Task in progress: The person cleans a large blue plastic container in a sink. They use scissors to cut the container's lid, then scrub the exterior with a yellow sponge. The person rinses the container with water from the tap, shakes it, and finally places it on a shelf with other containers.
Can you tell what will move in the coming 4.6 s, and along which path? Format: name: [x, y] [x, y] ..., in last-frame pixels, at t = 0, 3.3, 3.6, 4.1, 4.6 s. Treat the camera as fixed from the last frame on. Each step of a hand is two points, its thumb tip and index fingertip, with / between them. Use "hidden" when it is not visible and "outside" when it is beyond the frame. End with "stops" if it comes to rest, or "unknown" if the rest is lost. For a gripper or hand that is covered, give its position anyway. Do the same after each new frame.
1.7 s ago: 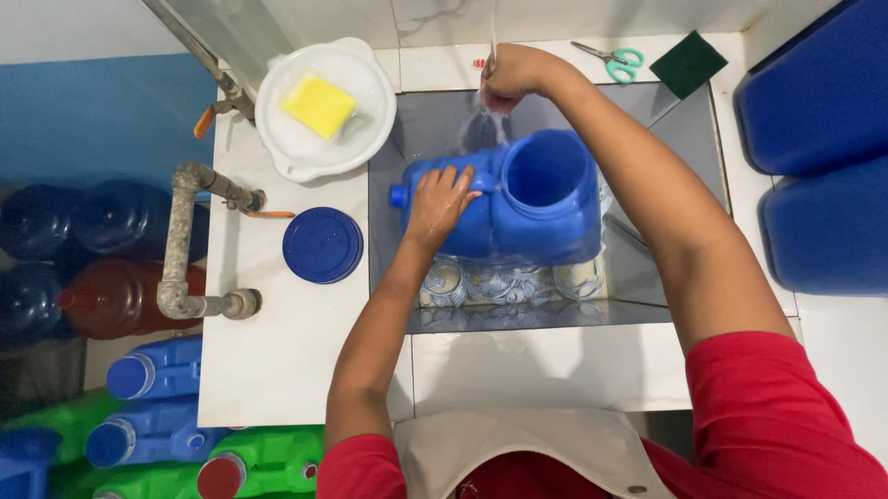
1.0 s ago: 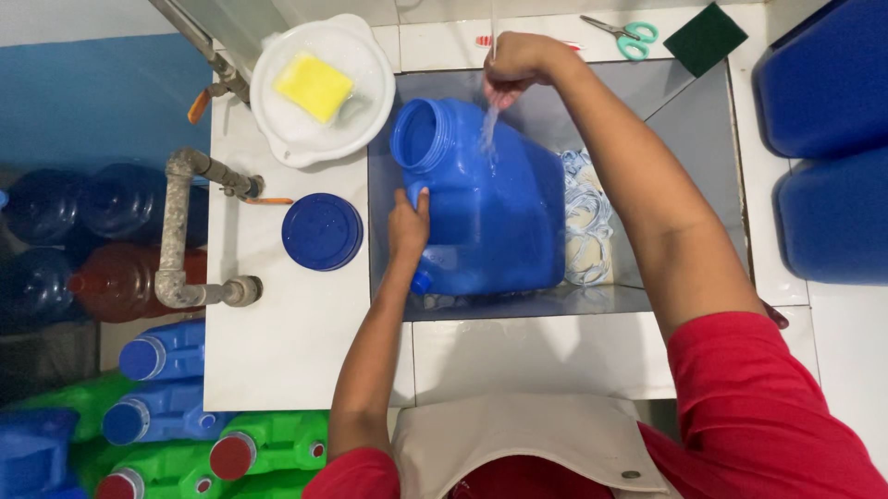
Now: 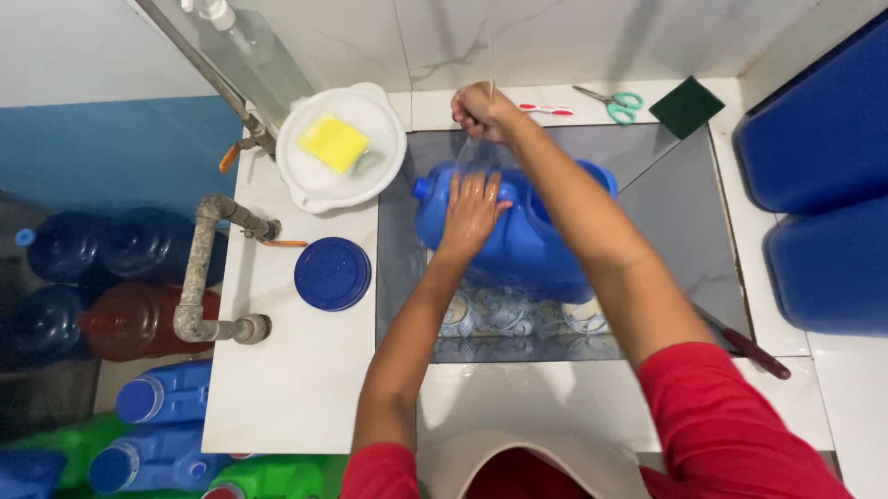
large blue plastic jug: [516, 233] [381, 197] [426, 177] [509, 159] [522, 209]
left hand: [509, 203]/[494, 170] [273, 365]/[299, 353] [193, 327]/[215, 276] [512, 127]/[481, 42] [441, 162]/[419, 141]
right hand: [462, 98]/[458, 111] [404, 10]/outside [544, 70]/[544, 41] [613, 95]/[628, 67] [567, 132]/[589, 96]

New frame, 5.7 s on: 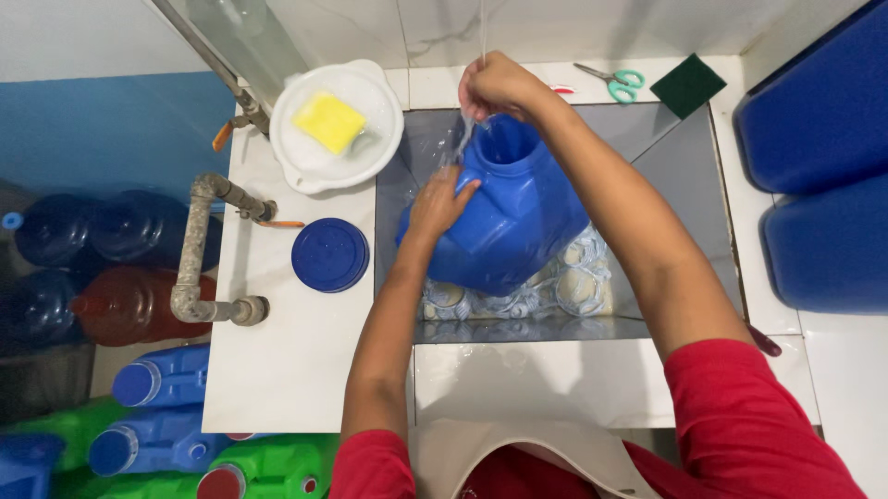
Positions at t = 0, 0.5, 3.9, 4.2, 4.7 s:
large blue plastic jug: [497, 215] [494, 217] [352, 150] [379, 152] [498, 99]
left hand: [481, 178]/[461, 164] [401, 149]/[406, 154] [255, 316]/[282, 295] [165, 318]/[167, 280] outside
right hand: [477, 94]/[465, 103] [466, 192]/[461, 151] outside [473, 39]/[483, 37] [495, 133]/[502, 129]

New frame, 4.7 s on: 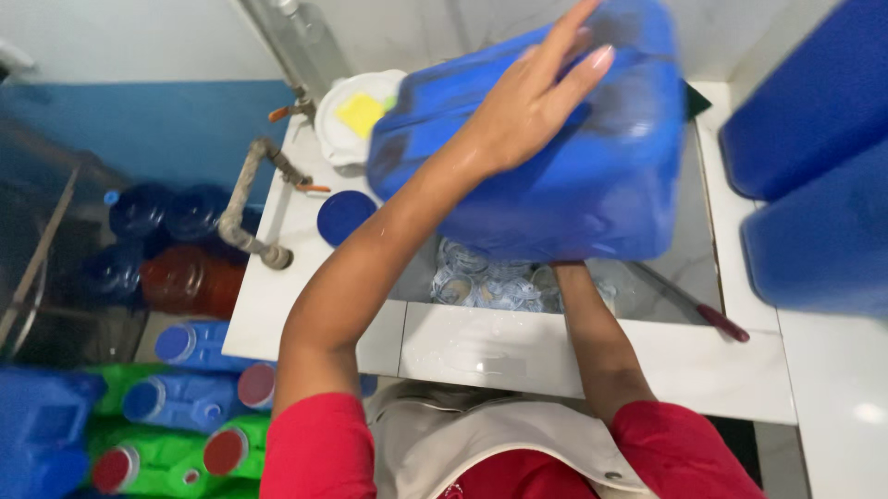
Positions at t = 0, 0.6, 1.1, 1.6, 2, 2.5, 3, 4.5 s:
large blue plastic jug: [534, 152] [640, 140] [665, 158] [657, 167] [662, 175] [658, 173] [659, 173] [538, 252]
round dark blue lid: [346, 218] [346, 218] [346, 218] [346, 218] [346, 218] [346, 218] [352, 174] [295, 218]
orange valve lever: [315, 189] [306, 174] [305, 152] [308, 129] [310, 127] [307, 129] [288, 201] [288, 201]
left hand: [560, 65]/[553, 25] [324, 162]/[328, 164] [306, 145]/[305, 141] [313, 134]/[304, 123] [316, 131]/[304, 117] [319, 133]/[299, 118] [352, 162]/[319, 138] [354, 243]/[314, 208]
right hand: [525, 185]/[531, 185] [549, 190]/[554, 192] [558, 194]/[567, 195] [559, 197]/[571, 197] [559, 198]/[573, 196] [559, 199]/[575, 196] [563, 198]/[581, 194] [570, 231]/[606, 212]

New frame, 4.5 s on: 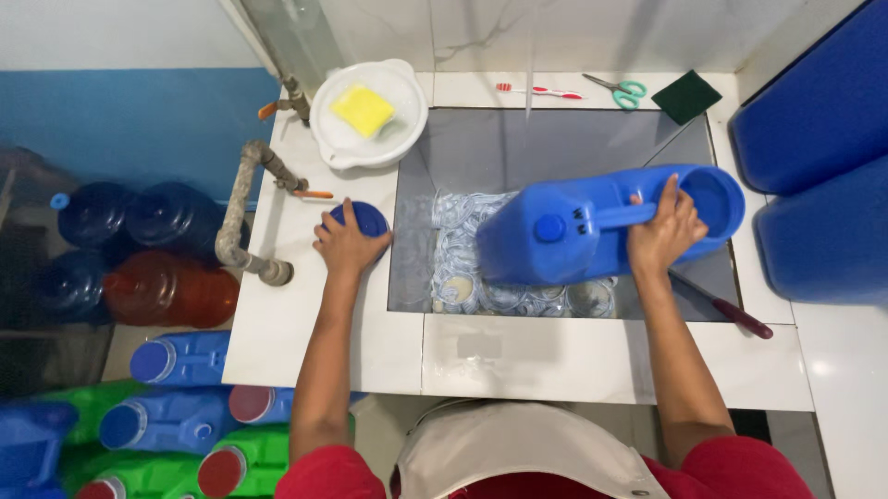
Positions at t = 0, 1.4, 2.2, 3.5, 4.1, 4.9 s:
large blue plastic jug: [597, 229] [592, 284] [592, 284] [575, 257] [586, 263] [519, 259]
round dark blue lid: [361, 225] [498, 134] [515, 145] [663, 254] [674, 251] [577, 226]
left hand: [392, 236]/[343, 201] [502, 174]/[505, 162] [499, 174]/[499, 170] [586, 279]/[582, 265] [591, 279]/[587, 266] [519, 266]/[506, 258]
right hand: [631, 203]/[674, 180] [501, 104]/[498, 114] [502, 108]/[497, 112] [642, 264]/[645, 232] [633, 287]/[643, 245] [547, 162]/[544, 157]

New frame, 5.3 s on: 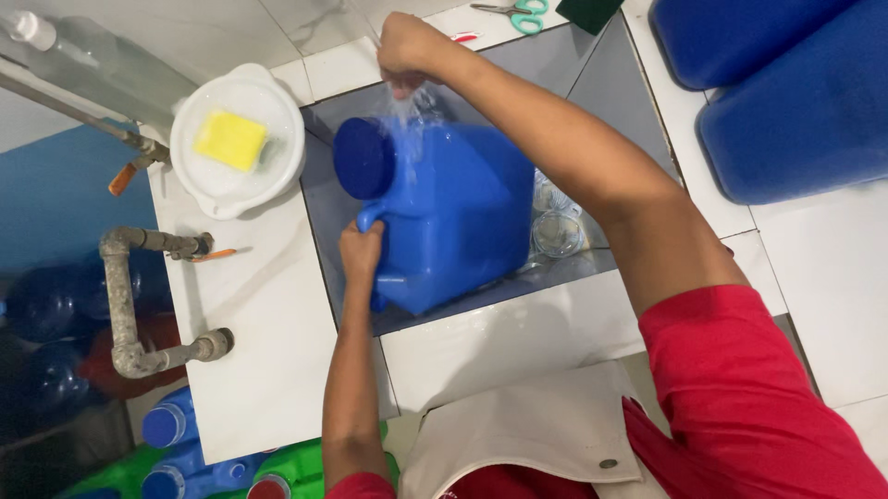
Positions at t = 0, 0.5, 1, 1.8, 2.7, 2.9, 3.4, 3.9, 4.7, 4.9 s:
large blue plastic jug: [444, 215] [464, 226] [497, 236] [276, 338] outside outside [178, 364] [171, 353] [224, 330] [224, 330]
round dark blue lid: [364, 158] [453, 243] [548, 219] outside outside outside [229, 307] [232, 318] [225, 304] [225, 304]
left hand: [377, 224]/[373, 226] [403, 218]/[404, 197] [470, 231]/[466, 213] outside outside outside [260, 355]/[262, 356] [232, 358]/[231, 360] outside [201, 482]/outside
right hand: [383, 68]/[391, 79] [376, 88]/[377, 92] [411, 90]/[422, 100] [458, 120]/[465, 128] [297, 302]/[296, 309] [315, 291]/[315, 296] [343, 262]/[342, 267] [391, 253]/[392, 255] [414, 267]/[421, 272] [428, 279]/[434, 283]

